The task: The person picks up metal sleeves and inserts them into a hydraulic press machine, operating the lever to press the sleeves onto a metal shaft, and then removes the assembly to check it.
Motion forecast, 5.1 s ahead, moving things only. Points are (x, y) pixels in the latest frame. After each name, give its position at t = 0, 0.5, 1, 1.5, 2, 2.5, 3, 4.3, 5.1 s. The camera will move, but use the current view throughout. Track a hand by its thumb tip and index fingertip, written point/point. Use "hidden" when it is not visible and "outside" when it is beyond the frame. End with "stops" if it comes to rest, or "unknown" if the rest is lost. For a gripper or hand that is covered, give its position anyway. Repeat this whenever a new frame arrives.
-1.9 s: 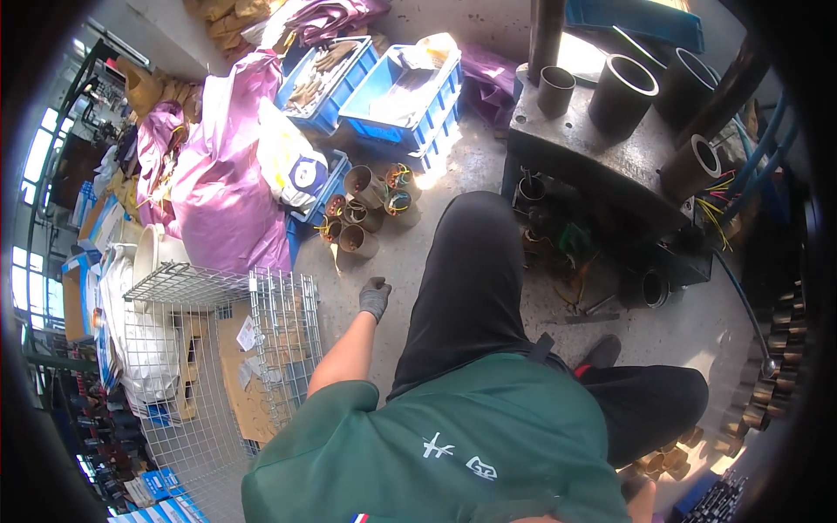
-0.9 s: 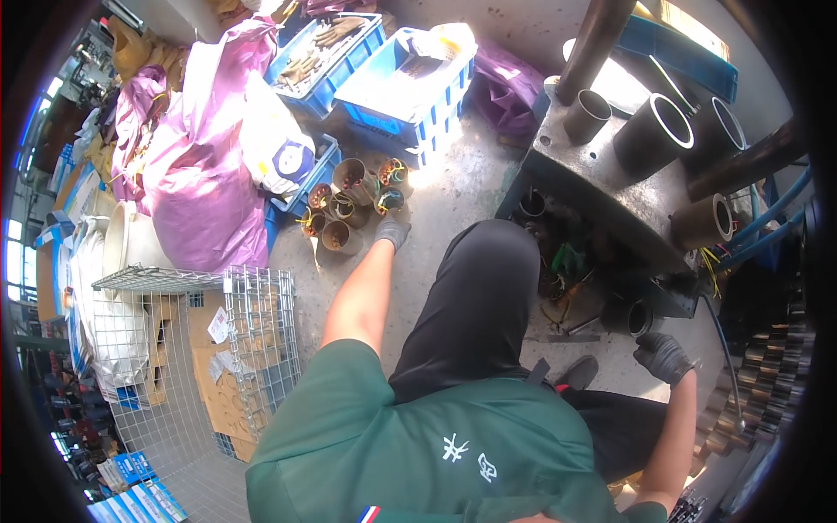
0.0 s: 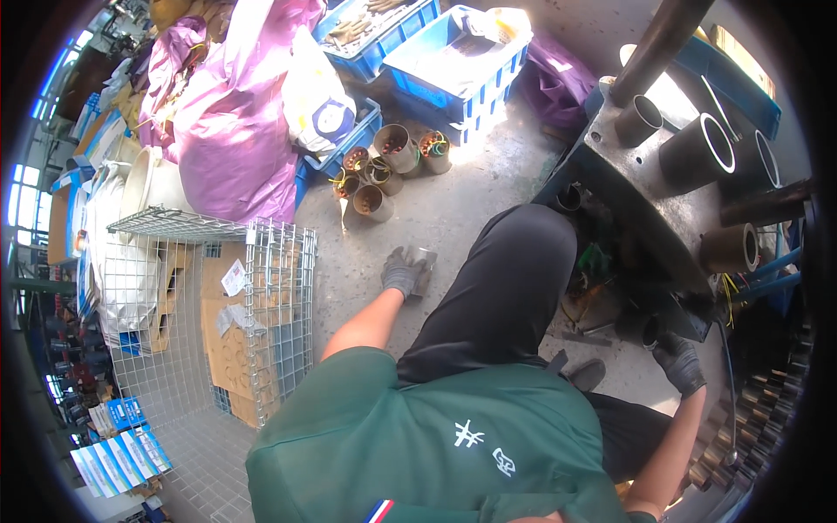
shiny steel motor sleeve: (418, 271) (424, 264) (545, 113) (727, 113) (740, 127) (738, 134) stops
narrow thick-walled pressing tube: (728, 248) (728, 248) (728, 248) (728, 248) (728, 248) (728, 248) (727, 247) (766, 102) (771, 110)
left hand: (419, 263)/(396, 249) (442, 264)/(431, 253) (511, 78)/(523, 75) (725, 72)/(722, 71) (738, 121)/(741, 102) (710, 140)/(704, 104) (604, 320)/(610, 303) (632, 335)/(641, 320) (701, 185)/(701, 149)
right hand: (657, 354)/(658, 339) (654, 362)/(657, 348) (645, 345)/(648, 328) (648, 327)/(644, 310) (650, 325)/(649, 304) (713, 268)/(731, 266) (720, 231)/(728, 224) unknown

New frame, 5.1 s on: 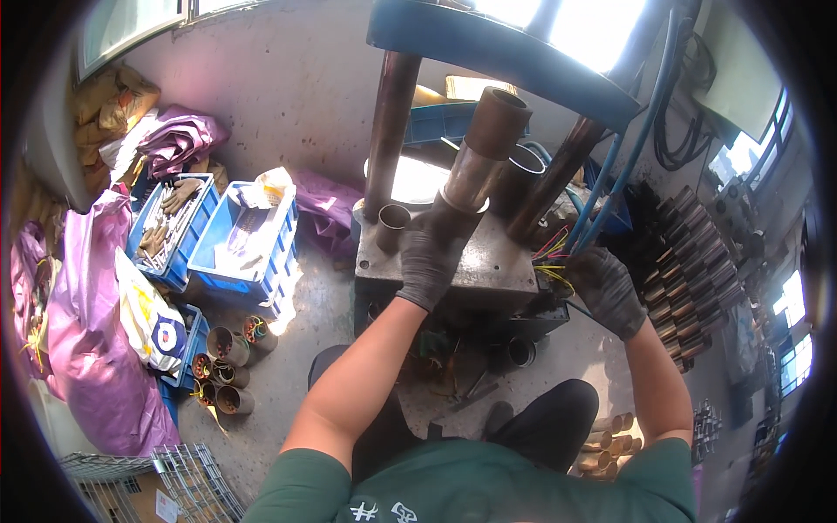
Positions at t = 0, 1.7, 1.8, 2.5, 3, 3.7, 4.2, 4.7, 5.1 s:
narrow thick-walled pressing tube: (497, 124) (483, 122) (489, 125) (465, 101) (474, 103) (474, 99) (463, 95) (471, 106) (470, 112)
press lever with ball knob: hidden (609, 276) (611, 278) (603, 324) (598, 341) stops
left hand: (461, 239)/(446, 212) (490, 96)/(466, 65) (495, 97)/(473, 68) (494, 110)/(476, 98) (502, 114)/(465, 97) (503, 113)/(465, 96) (493, 108)/(460, 93) (499, 119)/(462, 102) (498, 129)/(462, 110)
right hand: (573, 278)/(574, 268) (637, 223)/(640, 227) (638, 225)/(642, 229) (621, 343)/(620, 333) (596, 382)/(603, 388) (598, 381)/(606, 386) stops

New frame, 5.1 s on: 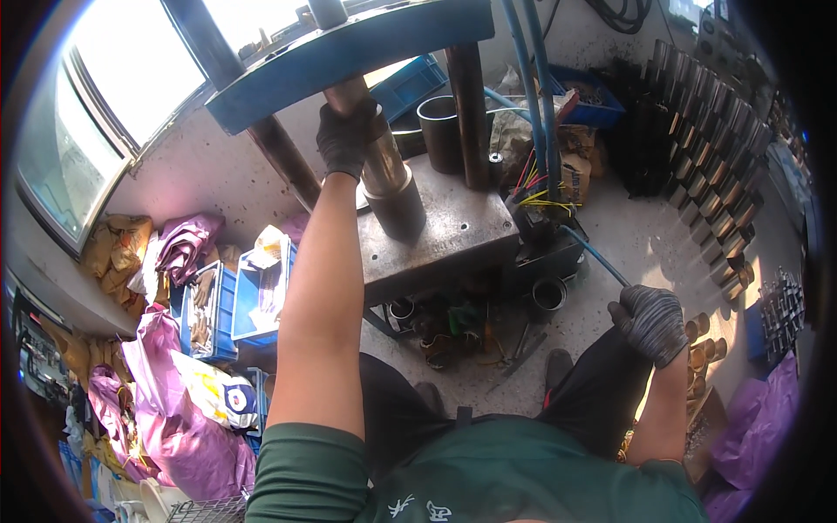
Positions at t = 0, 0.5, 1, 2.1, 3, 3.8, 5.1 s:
shiny steel motor sleeve: (382, 166) (382, 166) (385, 167) (407, 155) (376, 152) (387, 129) (434, 250)
narrow thick-walled pressing tube: (352, 107) (353, 111) (361, 116) hidden hidden (386, 176) (386, 176)
press lever with ball knob: (599, 257) (599, 255) (600, 256) (597, 173) (607, 183) (614, 225) (615, 243)
left hand: (380, 107)/(346, 110) (378, 113)/(348, 116) (383, 123)/(351, 122) (408, 177)/(390, 135) (391, 165)/(353, 145) (407, 141)/(365, 115) (425, 261)/(418, 226)

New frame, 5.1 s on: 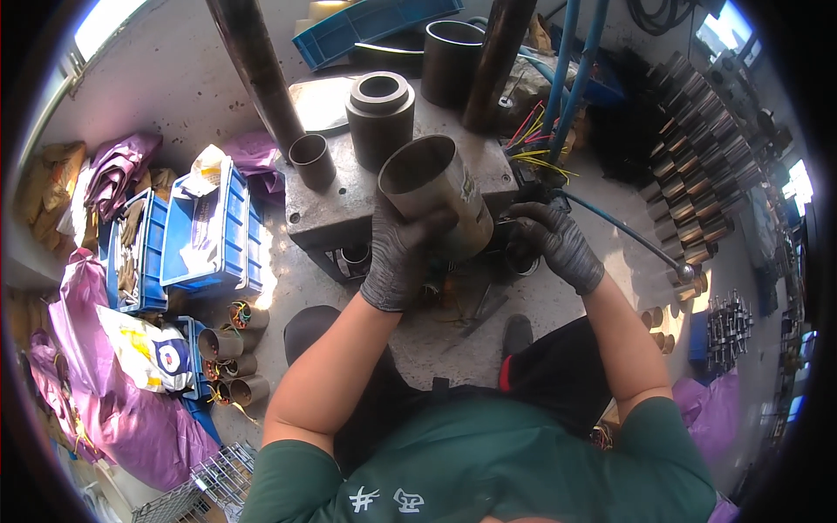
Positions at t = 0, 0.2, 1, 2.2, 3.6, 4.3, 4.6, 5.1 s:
shiny steel motor sleeve: (438, 196) (462, 203) (593, 275) (608, 388) hidden hidden hidden hidden
wide dark steel support cylinder: (381, 131) (381, 131) (381, 131) (381, 131) (381, 131) (382, 133) (380, 137) (429, 146)
left hand: (441, 212)/(422, 161) (492, 243)/(436, 174) (485, 312)/(501, 282) (421, 323)/(423, 307) (397, 182)/(390, 168) (447, 223)/(440, 202) (448, 202)/(445, 192) (389, 151)/(366, 136)
right hand: (525, 228)/(511, 212) (533, 222)/(517, 207) (609, 282)/(602, 282) (612, 381)/(607, 380) (574, 255)/(569, 240) (368, 114)/(351, 83) (371, 121)/(358, 85) (452, 176)/(458, 118)

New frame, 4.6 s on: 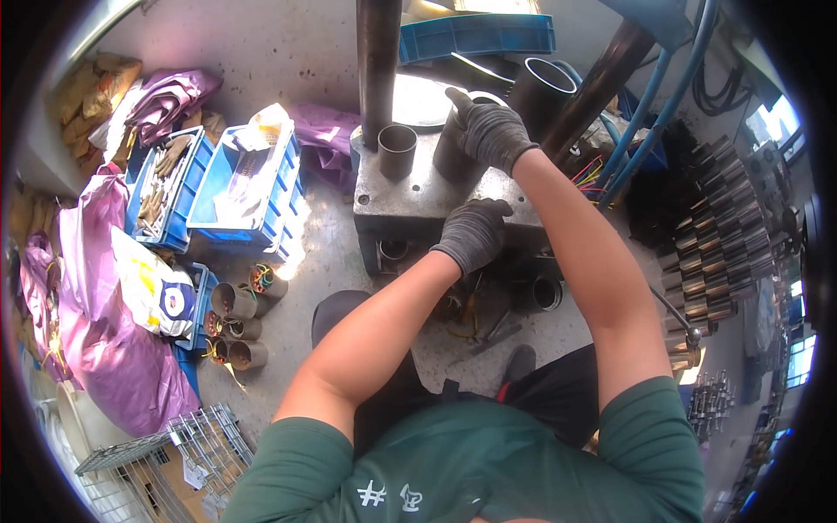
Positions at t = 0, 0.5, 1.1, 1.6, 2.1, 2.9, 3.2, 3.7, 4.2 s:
narrow thick-walled pressing tube: hidden hidden hidden (474, 186) (405, 187) (482, 203) (508, 201) (548, 178) (547, 170)
wide dark steel support cylinder: (462, 146) (504, 168) (527, 197) (526, 196) (515, 184) (471, 119) stops
copper-wound stator with wires: hidden hidden hidden hidden hidden (442, 194) (437, 180) (490, 231) (514, 269)
left hand: (506, 224)/(504, 214) (464, 162)/(442, 141) (499, 157)/(504, 160) (458, 157)/(449, 146) (358, 156)/(362, 159) (433, 177)/(434, 171) (445, 160)/(444, 158) (449, 183)/(486, 180) (516, 232)/(536, 217)
right hand: (458, 129)/(454, 92) (515, 201)/(537, 151) (544, 224)/(559, 165) (544, 214)/(560, 174) (538, 186)/(538, 179) (508, 197)/(498, 196) (538, 200)/(533, 198) (548, 205)/(561, 173) (530, 242)/(501, 249)

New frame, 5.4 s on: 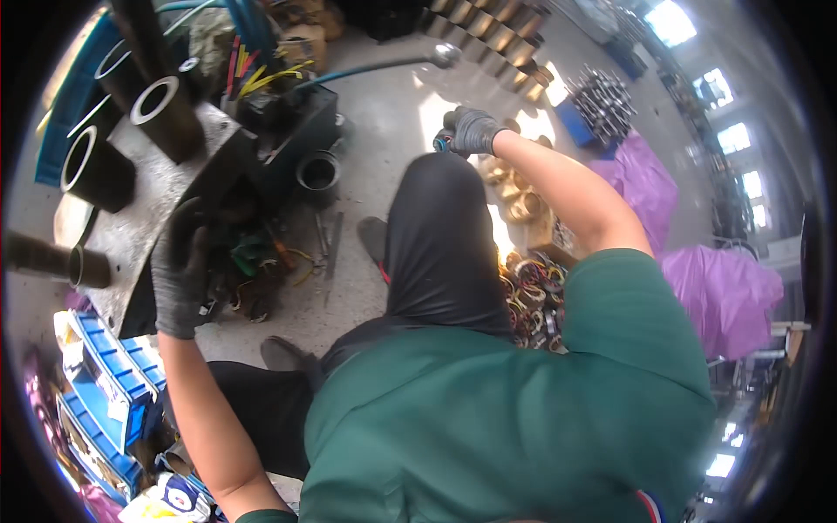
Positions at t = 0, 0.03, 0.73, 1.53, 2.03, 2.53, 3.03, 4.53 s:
copper-wound stator with wires: (446, 140) (463, 152) (547, 284) hidden hidden hidden hidden hidden
shiny steel motor sleeve with stator: (182, 448) (182, 448) (182, 448) (182, 448) (182, 448) (182, 448) (192, 435) (51, 169)
left hand: (203, 229)/(202, 201) (204, 234)/(203, 204) (242, 253)/(247, 231) (212, 422)/(209, 419) (298, 441)/(287, 449) (212, 454)/(205, 474) (206, 418)/(206, 428) unknown
right hand: (450, 150)/(453, 146) (466, 156)/(472, 154) (544, 283)/(551, 276) (437, 124)/(430, 122) (350, 175)/(342, 177) (350, 152)/(341, 149) (352, 159)/(340, 154) (287, 241)/(270, 235)

